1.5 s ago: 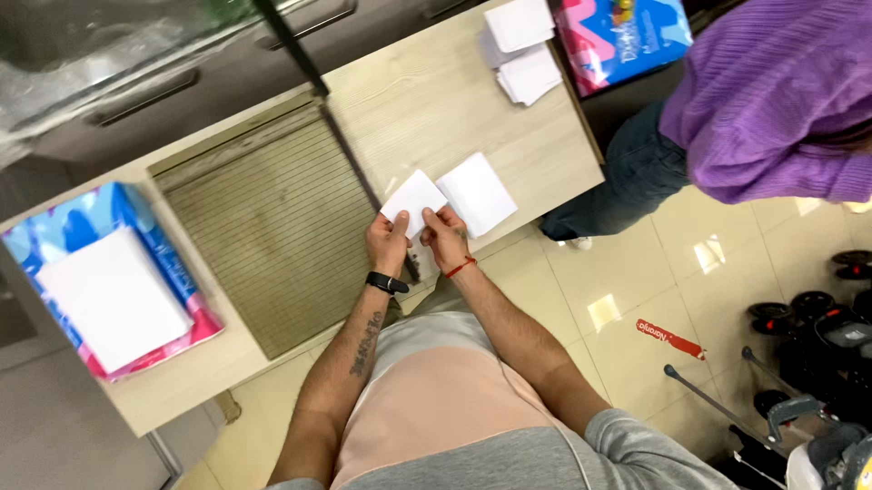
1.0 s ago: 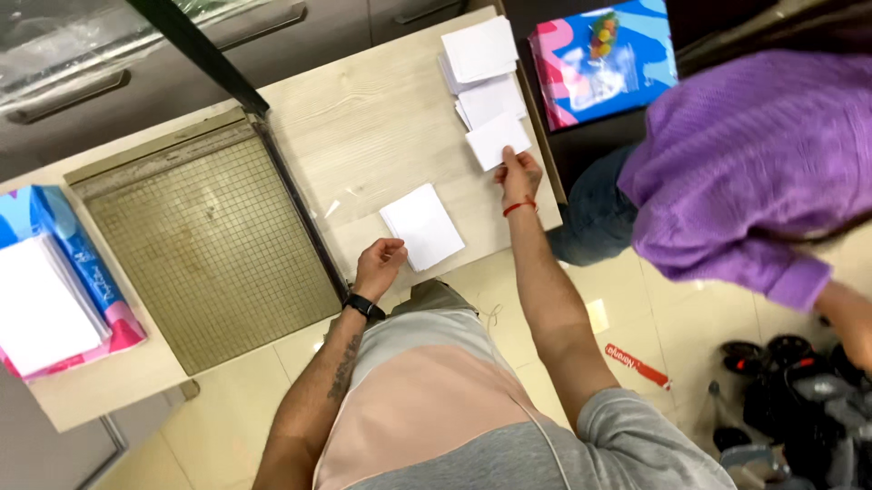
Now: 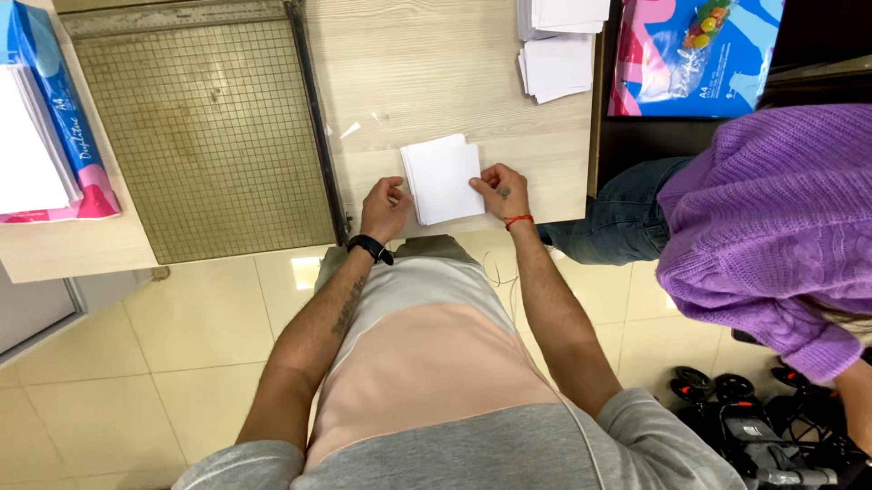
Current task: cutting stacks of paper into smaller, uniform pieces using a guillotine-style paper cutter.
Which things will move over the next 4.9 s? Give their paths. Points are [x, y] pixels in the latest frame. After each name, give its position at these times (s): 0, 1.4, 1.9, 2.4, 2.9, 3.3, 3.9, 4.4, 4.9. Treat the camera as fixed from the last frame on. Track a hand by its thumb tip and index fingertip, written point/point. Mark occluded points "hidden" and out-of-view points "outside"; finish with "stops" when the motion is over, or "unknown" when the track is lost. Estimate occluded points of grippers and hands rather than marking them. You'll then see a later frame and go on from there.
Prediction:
small stack of white paper sheets: [447, 182] [429, 196] [399, 182] [397, 179] [419, 183] [382, 184] [382, 183] [401, 192] [272, 182]
left hand: [409, 197]/[401, 181] [420, 191]/[416, 178] [387, 181]/[385, 166] [388, 178]/[384, 163] [402, 176]/[400, 160] [373, 183]/[369, 167] [373, 179]/[366, 162] [384, 184]/[389, 171] [248, 193]/[245, 178]
right hand: [470, 181]/[481, 179] [468, 176]/[472, 180] [469, 189]/[482, 188] [493, 181]/[497, 183] [446, 195]/[451, 194] [451, 174]/[479, 161] [470, 192]/[481, 196] [414, 191]/[422, 162] [296, 175]/[292, 166]

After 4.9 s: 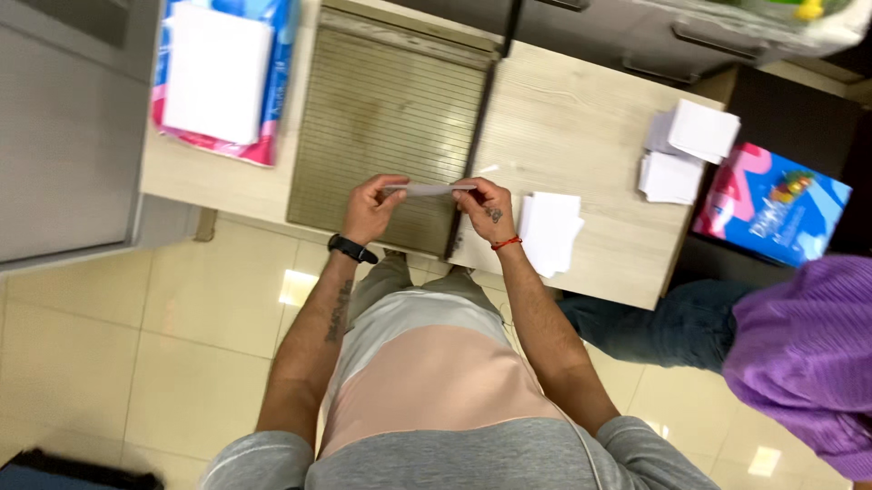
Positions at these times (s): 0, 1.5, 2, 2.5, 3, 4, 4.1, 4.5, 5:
small stack of white paper sheets: [428, 189] [395, 162] [396, 164] [417, 151] [479, 135] [498, 115] stops
left hand: [405, 191]/[409, 178] [378, 160]/[376, 155] [378, 159]/[374, 136] [399, 148]/[381, 117] [460, 127]/[440, 92] [466, 113]/[461, 86] stops
right hand: [450, 190]/[451, 183] [412, 166]/[415, 159] [411, 162]/[415, 156] [494, 152]/[497, 152] [499, 131]/[503, 133] [508, 97]/[513, 96] stops

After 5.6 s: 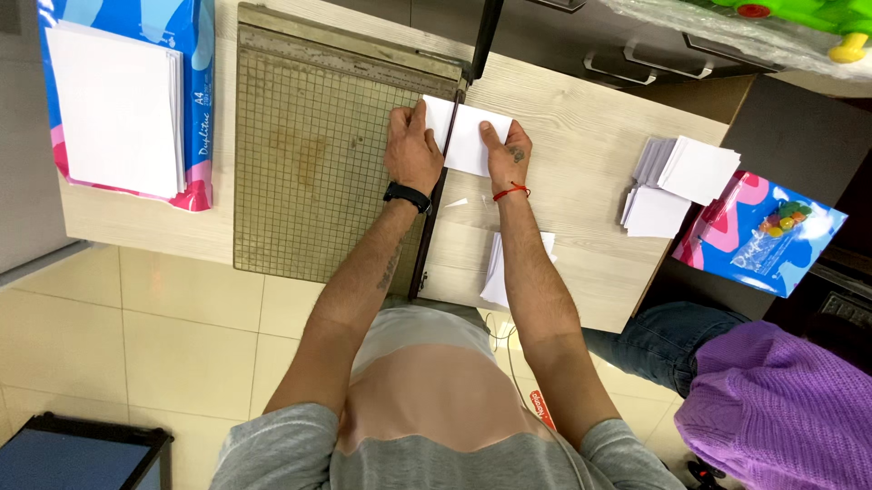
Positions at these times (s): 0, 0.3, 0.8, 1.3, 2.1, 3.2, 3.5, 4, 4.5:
small stack of white paper sheets: [466, 137] [465, 137] [464, 129] [458, 122] [451, 122] [472, 130] [471, 132] [478, 133] [484, 137]
black paper cutter blade arm: [486, 31] [486, 31] [486, 31] outside [429, 150] [451, 195] [450, 190] [437, 281] outside
left hand: [429, 130]/[423, 100] [433, 136]/[441, 110] [442, 130]/[443, 103] [440, 122]/[448, 84] [442, 127]/[447, 98] [452, 134]/[457, 102] [450, 133]/[455, 101] [451, 134]/[458, 96] [454, 131]/[462, 97]
right hand: [477, 117]/[483, 115] [484, 122]/[490, 120] [518, 88]/[521, 76] outside [387, 186]/[413, 192] [414, 326]/[419, 326] [414, 317]/[423, 309] [396, 374]/[434, 368] outside

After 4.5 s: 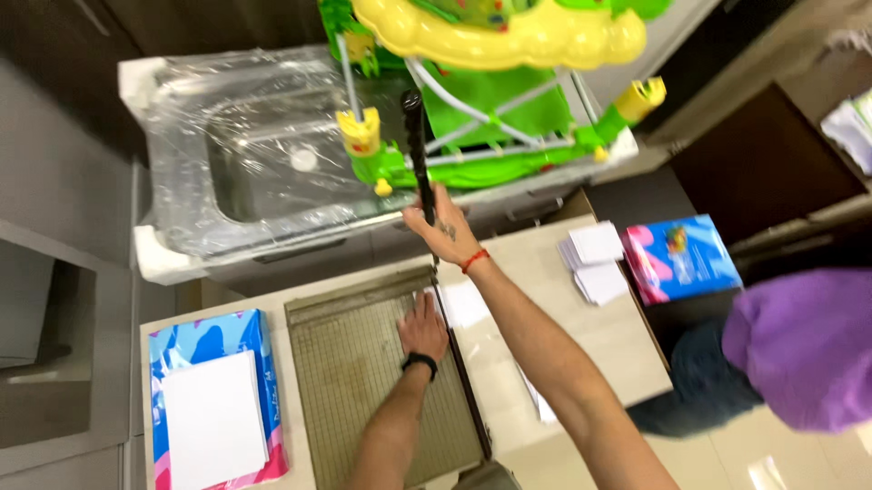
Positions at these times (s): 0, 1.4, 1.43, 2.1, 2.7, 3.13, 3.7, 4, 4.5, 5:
small stack of white paper sheets: [456, 305] [462, 300] [463, 299] [466, 302] [482, 311] [475, 337] [396, 375] [390, 370] [402, 368] [543, 342]
black paper cutter blade arm: [422, 184] [431, 225] stops
left hand: [436, 312]/[429, 291] [445, 311]/[436, 287] [445, 312]/[434, 286] [442, 322]/[429, 287] [441, 322]/[432, 290] [456, 350]/[446, 327] [377, 382]/[378, 373] [382, 375]/[380, 365] [395, 372]/[392, 367] [509, 372]/[500, 360]
right hand: [402, 207]/[417, 203] [461, 303]/[464, 301] [464, 303]/[467, 300] [470, 315]/[455, 281] [476, 319]/[483, 293] [465, 346]/[478, 312] [405, 372]/[405, 358] [400, 368]/[396, 357] [420, 364]/[422, 357] [548, 351]/[550, 359]

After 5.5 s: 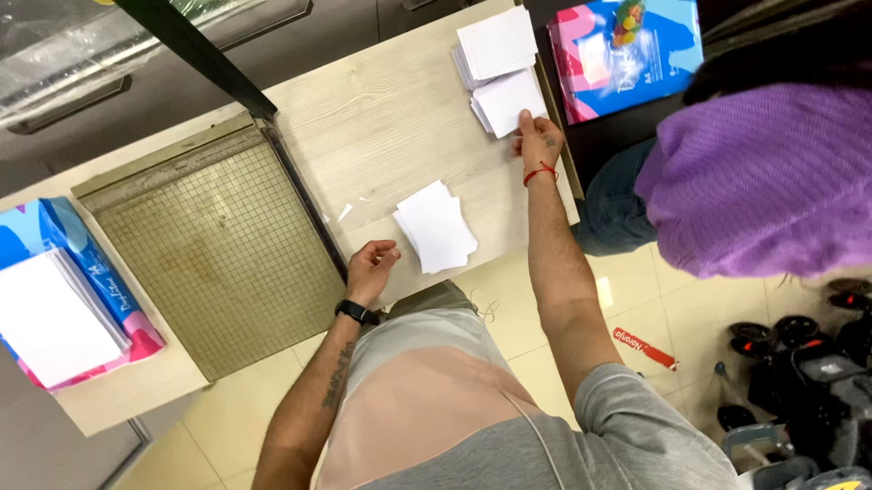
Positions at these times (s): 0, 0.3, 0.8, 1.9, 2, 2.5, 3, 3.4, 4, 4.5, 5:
small stack of white paper sheets: hidden hidden [439, 230] [451, 208] [453, 210] [394, 238] [380, 238] [385, 234] [410, 238] [390, 232] [390, 232]
left hand: [396, 250]/[395, 242] [405, 247]/[404, 240] [414, 245]/[411, 240] [423, 250]/[410, 241] [426, 243]/[412, 236] [388, 238]/[385, 232] [375, 240]/[372, 236] [375, 236]/[374, 234] [388, 240]/[394, 237] [365, 234]/[372, 232] [366, 233]/[373, 228]
right hand: [524, 109]/[521, 125] [499, 178]/[500, 177] [448, 226]/[467, 213] [467, 214]/[469, 213] [471, 217]/[473, 216] [454, 203]/[469, 198] [454, 190]/[463, 190] [475, 192]/[478, 194] [445, 201]/[455, 197] [461, 196]/[467, 198] [459, 193]/[469, 195]

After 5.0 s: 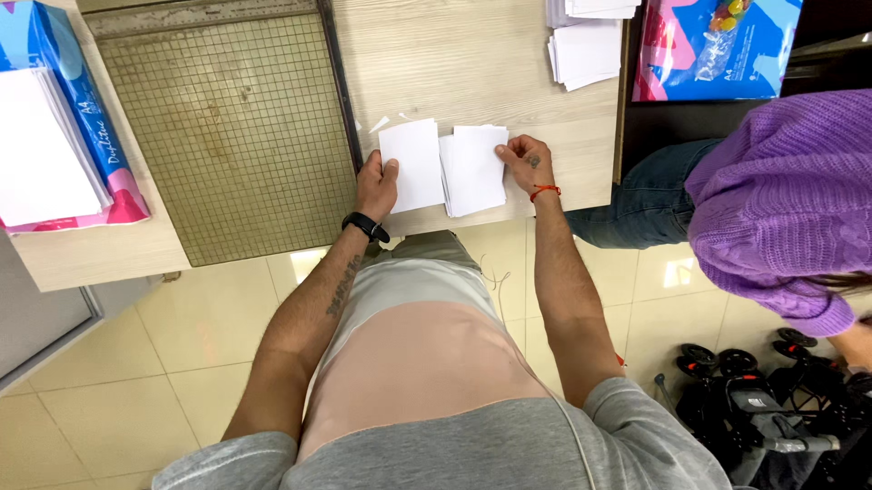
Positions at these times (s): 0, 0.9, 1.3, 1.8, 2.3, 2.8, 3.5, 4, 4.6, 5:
small stack of white paper sheets: [411, 165] [425, 165] [385, 175] [273, 175] [270, 165] [279, 164] [352, 87] [356, 46] stops
left hand: [386, 158]/[395, 156] [401, 162]/[408, 165] [362, 171]/[363, 160] [249, 185]/[243, 174] [247, 174]/[247, 163] [253, 167]/[248, 154] [323, 90]/[292, 63] [325, 64]/[300, 39] [329, 67]/[314, 27] [331, 58]/[318, 25]
right hand: [494, 144]/[503, 149] [448, 155]/[452, 157] [381, 168]/[389, 128] [307, 170]/[305, 159] [295, 161]/[287, 148] [297, 158]/[298, 143] [358, 75]/[365, 69] [358, 31]/[367, 25] [355, 25]/[363, 20] [367, 23]/[375, 19]

